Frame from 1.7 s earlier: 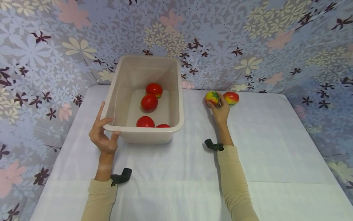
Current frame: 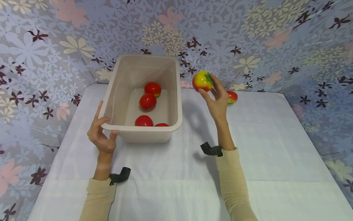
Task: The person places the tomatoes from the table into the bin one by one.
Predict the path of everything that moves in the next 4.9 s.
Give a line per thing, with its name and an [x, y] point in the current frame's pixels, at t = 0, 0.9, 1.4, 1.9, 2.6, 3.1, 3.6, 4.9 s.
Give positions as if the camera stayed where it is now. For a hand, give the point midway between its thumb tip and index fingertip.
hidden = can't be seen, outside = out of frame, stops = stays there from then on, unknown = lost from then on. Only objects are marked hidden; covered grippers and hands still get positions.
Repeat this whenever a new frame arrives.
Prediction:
yellow-red tomato with green stem: [202, 82] [182, 87] [171, 94] [168, 98] [162, 99] stops
right hand: [209, 82] [190, 90] [179, 98] [176, 99] [196, 88] [217, 85] [230, 86] [232, 95]

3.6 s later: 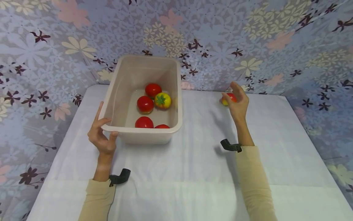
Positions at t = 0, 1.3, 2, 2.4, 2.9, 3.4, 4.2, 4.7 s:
red-yellow tomato: [229, 99] [229, 100] [227, 99] [217, 91] [198, 82] [179, 82] [162, 96] [157, 116]
right hand: [232, 88] [233, 97] [232, 96] [222, 88] [207, 80] [189, 81] [169, 96] [171, 100]

